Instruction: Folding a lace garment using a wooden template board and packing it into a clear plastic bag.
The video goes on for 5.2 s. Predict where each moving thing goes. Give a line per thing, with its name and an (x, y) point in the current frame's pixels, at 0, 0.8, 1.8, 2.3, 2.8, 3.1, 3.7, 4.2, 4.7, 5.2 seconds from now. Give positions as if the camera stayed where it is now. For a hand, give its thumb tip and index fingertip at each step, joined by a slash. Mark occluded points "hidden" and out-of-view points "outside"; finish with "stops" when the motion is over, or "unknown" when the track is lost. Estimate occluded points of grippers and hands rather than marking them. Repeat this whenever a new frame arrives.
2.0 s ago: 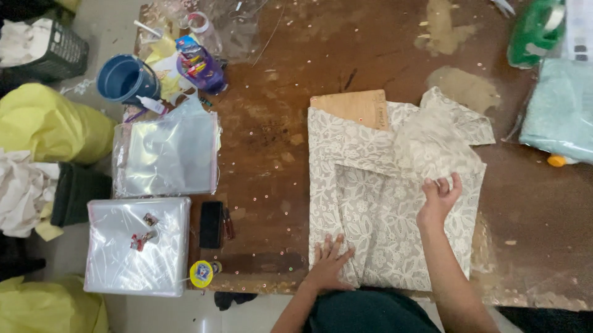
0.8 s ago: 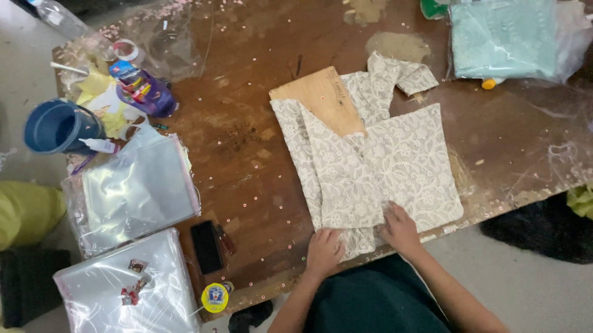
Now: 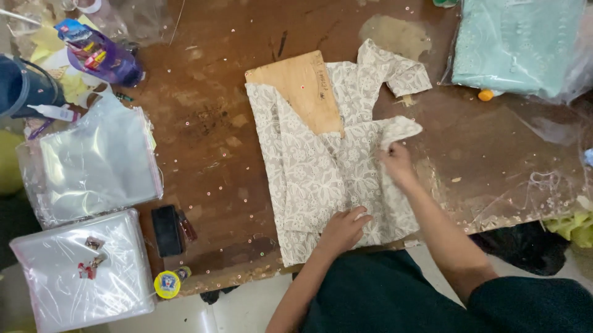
cream lace garment: (338, 174) (317, 172) (319, 157) (314, 154) (312, 154) (311, 156) (311, 154) (315, 154) (294, 147) (290, 145)
thread snips: (186, 225) (184, 225) (318, 158) (303, 144) (291, 137) (291, 141) (312, 151) (308, 159) (298, 142) (286, 137)
left hand: (360, 227)/(369, 219) (208, 234)/(192, 230) (274, 138)/(275, 138) (265, 131)/(265, 132) (271, 131)/(271, 131) (269, 132)/(269, 133) (208, 148)/(200, 137) (266, 145)/(267, 142) (251, 123)/(255, 127) (257, 118)/(261, 123)
right hand: (373, 156)/(378, 156) (299, 215)/(299, 208) (304, 155)/(298, 162) (288, 140)/(293, 141) (279, 138)/(290, 140) (279, 140)/(289, 141) (300, 149)/(306, 152) (296, 158)/(303, 160) (287, 141)/(295, 142) (278, 137)/(287, 138)

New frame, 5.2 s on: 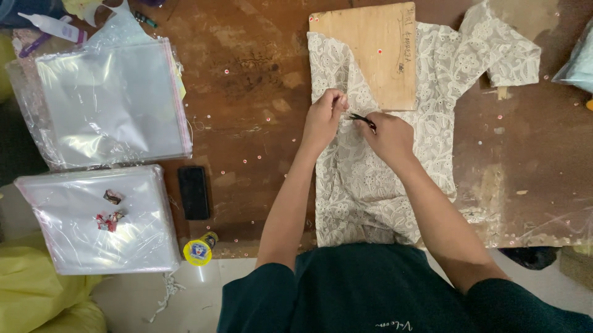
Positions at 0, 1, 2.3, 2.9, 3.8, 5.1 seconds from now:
cream lace garment: (385, 143) (400, 175) (368, 179) (353, 183) (369, 156) (337, 149)
thread snips: (363, 120) (248, 198) (234, 194) stops
left hand: (343, 97)/(344, 102) (254, 196)/(251, 194) (364, 251)/(356, 253) (341, 257)/(335, 259) (318, 191)/(302, 172) (353, 123)/(336, 98)
right hand: (360, 123)/(367, 124) (347, 226)/(344, 208) (350, 163)/(353, 137) (339, 242)/(340, 224) (309, 179)/(314, 175) (334, 155)/(337, 129)

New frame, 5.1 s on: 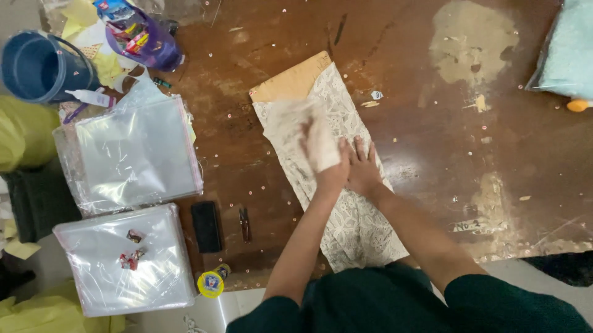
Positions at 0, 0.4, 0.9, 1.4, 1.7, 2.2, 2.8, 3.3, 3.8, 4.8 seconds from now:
cream lace garment: (329, 171) (338, 161) (335, 171) (333, 173) (336, 143) (325, 119) (360, 191) (359, 192) (362, 185) (370, 187)
wooden template board: (295, 81) (295, 81) (295, 81) (295, 81) (295, 81) (290, 59) (383, 253) (386, 251) (388, 232) (521, 174)
left hand: (342, 146)/(323, 127) (387, 131)/(376, 111) (334, 159)/(337, 143) (293, 228)/(312, 213) (288, 172)/(292, 162) (279, 112)/(267, 114) (319, 232)/(324, 219) (333, 231)/(328, 222) (334, 225)/(326, 219) (358, 235)/(345, 228)
right hand: (333, 178)/(333, 154) (337, 177)/(340, 156) (335, 172)/(337, 157) (377, 213)/(358, 202) (365, 153)/(368, 150) (347, 104)/(361, 103) (406, 183)/(401, 177) (410, 206)/(415, 195) (417, 233)/(417, 231) (473, 177)/(483, 167)

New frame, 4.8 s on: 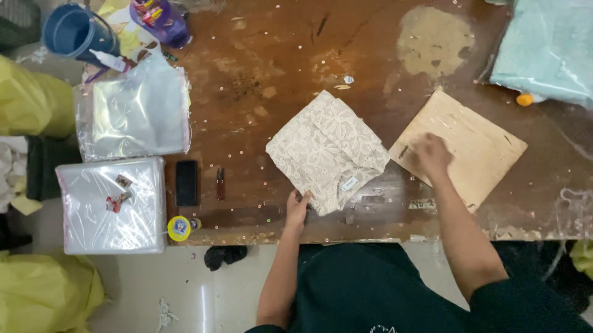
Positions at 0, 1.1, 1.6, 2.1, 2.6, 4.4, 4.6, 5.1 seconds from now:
cream lace garment: (326, 151) (310, 169) (288, 153) (296, 159) (372, 204) (330, 193) (319, 190) (307, 184)
clear plastic bag: hidden hidden (119, 107) (222, 135) (293, 159) (327, 168) (324, 184) (302, 181)
left hand: (309, 191)/(302, 189) (299, 193)/(301, 182) (164, 130)/(164, 128) (251, 150)/(250, 147) (328, 199)/(331, 186) (293, 196)/(284, 177) (318, 206)/(323, 206) (281, 185)/(263, 174)
right hand: (413, 145)/(425, 139) (299, 167)/(320, 162) (281, 156)/(305, 154) (292, 164)/(308, 163) (364, 208)/(383, 208) (328, 193)/(340, 177) (321, 191)/(334, 175) (310, 200)/(314, 176)

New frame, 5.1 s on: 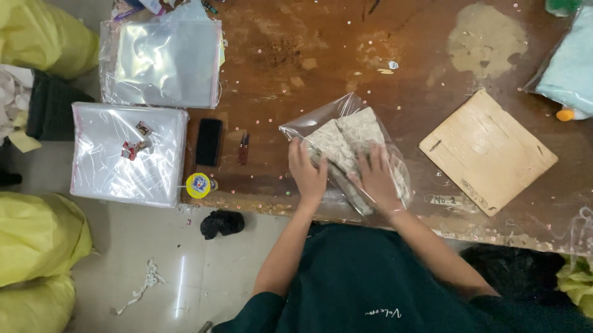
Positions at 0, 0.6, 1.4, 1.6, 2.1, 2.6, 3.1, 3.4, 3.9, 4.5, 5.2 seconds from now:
cream lace garment: (352, 159) (360, 163) (355, 170) (352, 162) (375, 149) (357, 127) (351, 112) (355, 143) (359, 131) stops
clear plastic bag: (347, 155) (351, 157) (350, 160) (340, 153) (371, 136) (356, 121) (350, 107) (355, 152) (359, 140) stops
left hand: (325, 156)/(308, 142) (336, 155)/(329, 142) (347, 198)/(339, 190) (378, 179)/(373, 167) (353, 206)/(331, 174) (320, 173)/(315, 151) (316, 162)/(310, 138) (315, 200)/(314, 180) (334, 199)/(337, 174) (323, 192)/(317, 184) (314, 186)/(316, 186)
right hand: (352, 175)/(359, 152) (353, 221)/(341, 194) (385, 191)/(390, 171) (381, 184)/(388, 174) (419, 193)/(431, 190) (398, 169)/(402, 170) (391, 160)/(394, 167) (395, 198)/(393, 202) (393, 193)/(405, 174) (344, 201)/(342, 194) (347, 208)/(347, 203)

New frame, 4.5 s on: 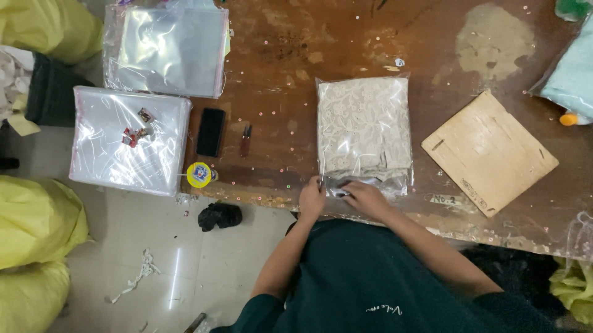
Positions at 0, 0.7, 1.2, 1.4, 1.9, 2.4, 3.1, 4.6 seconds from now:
cream lace garment: (364, 128) (361, 131) (359, 132) (359, 132) (357, 138) (358, 134) (356, 134) hidden
left hand: (324, 187)/(318, 178) (315, 180)/(317, 181) (303, 199)/(304, 164) (305, 197)/(316, 186) (312, 179)/(308, 177) (335, 167)/(335, 165) (346, 160)/(348, 154) (355, 202)/(365, 183)
right hand: (344, 196)/(343, 188) (347, 203)/(347, 198) (450, 199)/(467, 195) (395, 203)/(387, 195) (398, 182)/(401, 181) (370, 191)/(384, 173) (345, 198)/(328, 191) (375, 243)/(387, 235)

